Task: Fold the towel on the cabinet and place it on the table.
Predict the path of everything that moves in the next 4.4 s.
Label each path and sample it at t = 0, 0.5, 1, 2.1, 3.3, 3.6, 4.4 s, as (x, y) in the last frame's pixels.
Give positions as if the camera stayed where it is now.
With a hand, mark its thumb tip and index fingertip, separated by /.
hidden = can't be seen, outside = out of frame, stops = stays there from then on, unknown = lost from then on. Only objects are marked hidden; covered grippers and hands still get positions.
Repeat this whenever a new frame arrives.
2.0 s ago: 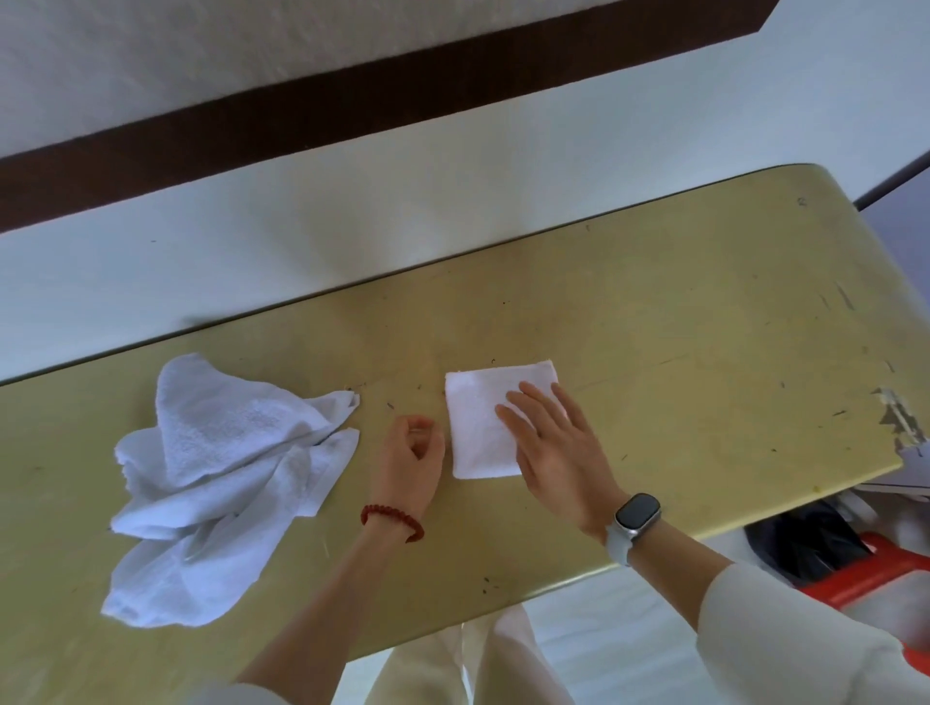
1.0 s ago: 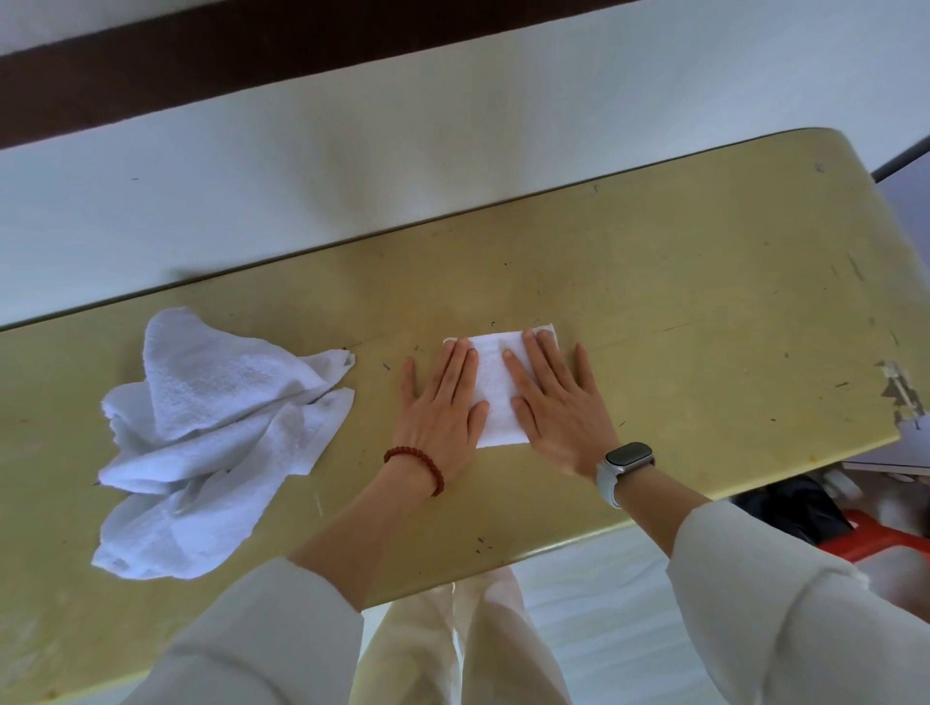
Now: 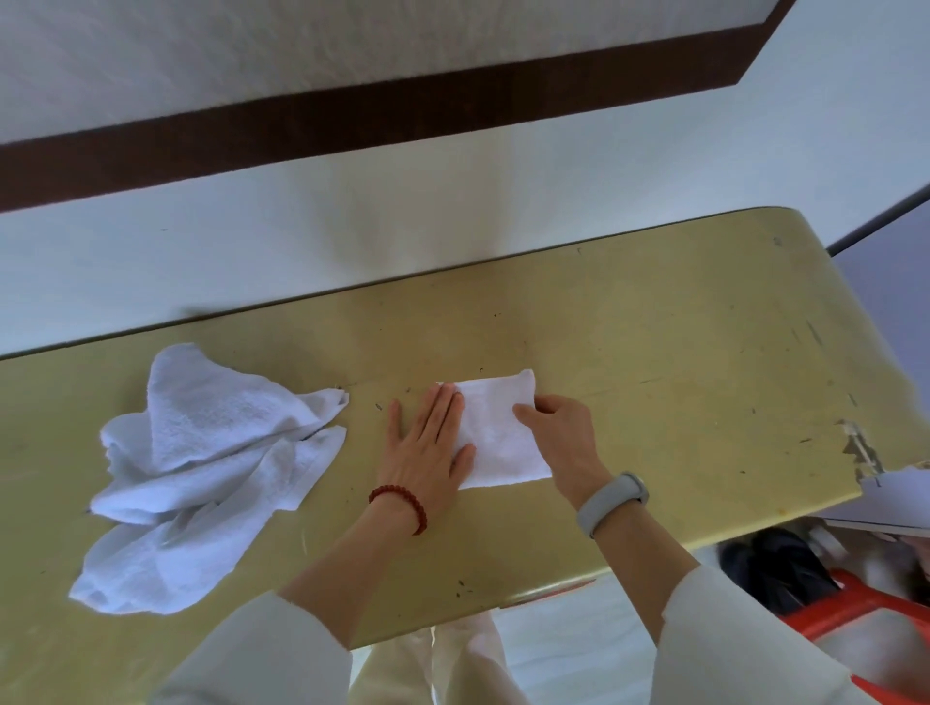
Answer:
white towel: (494, 432) (285, 485) outside hidden hidden hidden hidden
left hand: (463, 448)/(446, 413) (250, 516)/(250, 476) unknown
right hand: (519, 409)/(521, 416) (263, 476)/(242, 486) outside unknown

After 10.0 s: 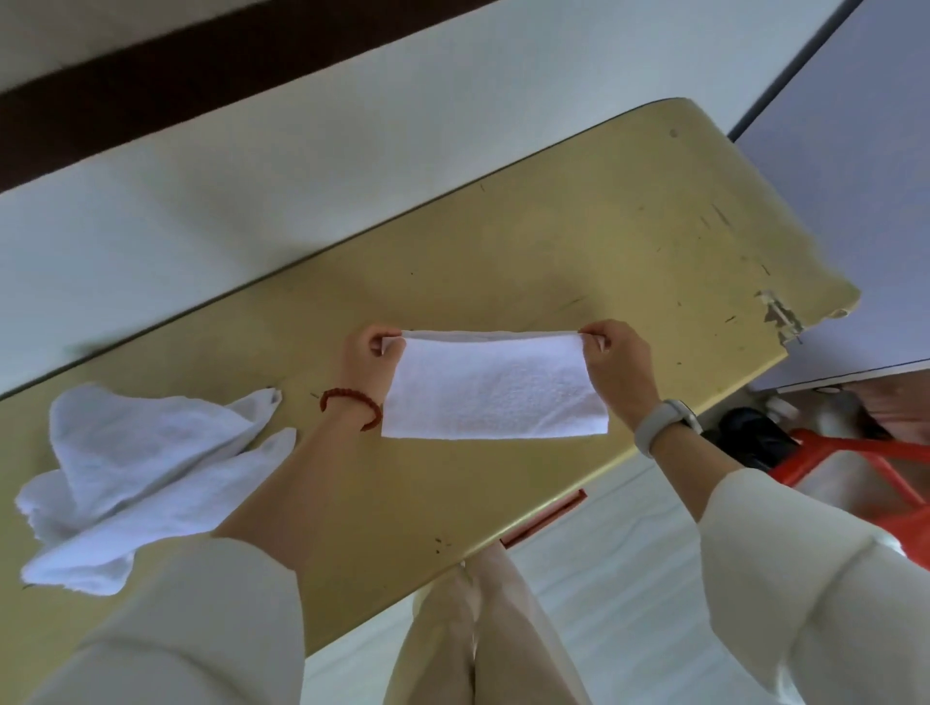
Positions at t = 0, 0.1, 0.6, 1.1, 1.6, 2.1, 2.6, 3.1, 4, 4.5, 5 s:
white towel: (494, 385) (495, 389) (492, 389) (485, 389) (489, 386) (489, 385) (490, 386) (488, 385) (491, 383) (486, 383) (441, 383)
left hand: (396, 340)/(399, 333) (397, 340)/(399, 335) (399, 344)/(397, 339) (415, 346)/(413, 351) (406, 322)/(416, 331) (405, 334)/(412, 326) (429, 385)/(411, 346) (403, 359)/(401, 346) (369, 334)/(383, 338) (460, 384)/(449, 342) (415, 364)/(409, 319)
right hand: (592, 334)/(582, 329) (590, 336)/(581, 332) (584, 344)/(578, 330) (505, 353)/(502, 349) (509, 326)/(504, 334) (514, 333)/(501, 326) (476, 330)/(475, 340) (475, 328)/(466, 329) (493, 361)/(490, 331) (517, 355)/(515, 325) (537, 397)/(523, 393)

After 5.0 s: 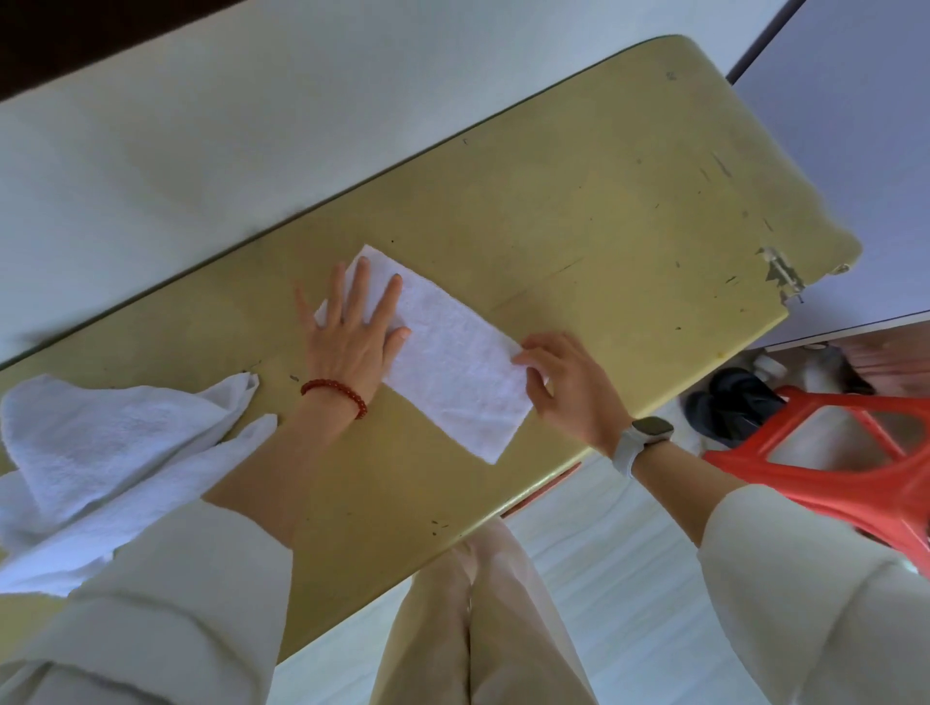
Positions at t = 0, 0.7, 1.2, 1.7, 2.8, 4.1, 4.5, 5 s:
white towel: (429, 353) (411, 344) (412, 339) (416, 346) (429, 345) (419, 321) stops
left hand: (400, 335)/(390, 285) (462, 458)/(430, 423) (407, 447)/(415, 438) (399, 448)/(400, 429) (370, 306)/(371, 322) (352, 342)/(353, 332) (381, 359)/(362, 329) (366, 349)/(360, 315)
right hand: (533, 366)/(517, 362) (523, 408)/(511, 410) (532, 414)/(512, 417) (512, 425)/(484, 407) (462, 286)/(461, 282) (427, 317)/(412, 295) (410, 325)/(396, 284) (414, 321)/(405, 287)

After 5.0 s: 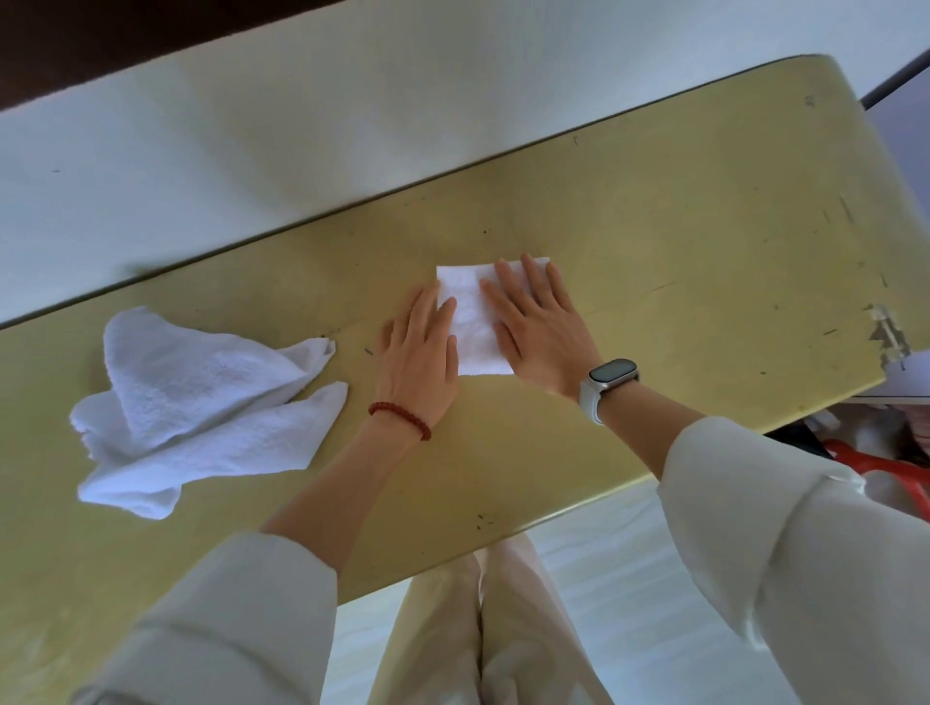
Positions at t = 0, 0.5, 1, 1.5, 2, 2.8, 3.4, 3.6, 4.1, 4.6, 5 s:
white towel: (493, 318) (493, 318) (493, 318) (500, 322) (479, 307) outside outside outside hidden hidden hidden
left hand: (444, 339)/(443, 304) (478, 332)/(458, 277) (477, 331)/(456, 279) (479, 333)/(458, 278) (479, 323)/(470, 294) outside outside outside unknown
right hand: (497, 321)/(491, 284) (506, 326)/(496, 280) (553, 295)/(558, 298) (534, 299)/(539, 307) (535, 282)/(513, 283) outside outside outside unknown

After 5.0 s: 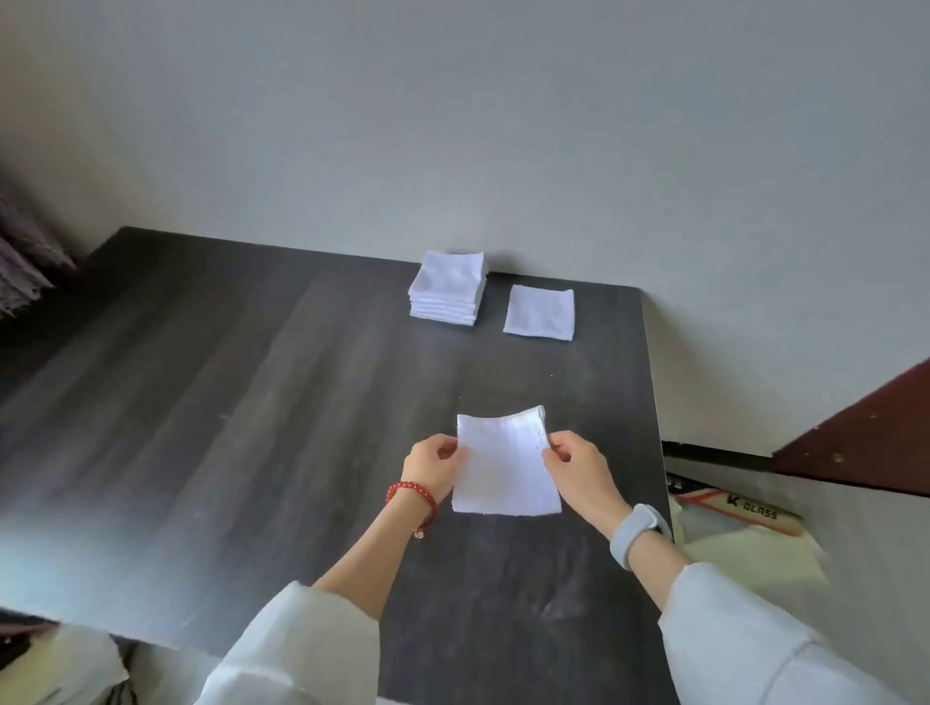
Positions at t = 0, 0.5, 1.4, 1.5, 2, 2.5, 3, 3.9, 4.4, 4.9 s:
white towel: (504, 464) (549, 295) (545, 296) (541, 299) (541, 299) (541, 299) hidden hidden hidden hidden
left hand: (462, 449)/(465, 445) (519, 281)/(516, 285) (524, 287)/(514, 267) (533, 298)/(522, 274) (549, 252)/(546, 239) (753, 382)/(749, 354) unknown
right hand: (546, 449)/(540, 452) (583, 293)/(577, 295) (575, 305)/(582, 289) (563, 310)/(571, 286) (588, 268)/(582, 263) (921, 444)/(880, 417) unknown

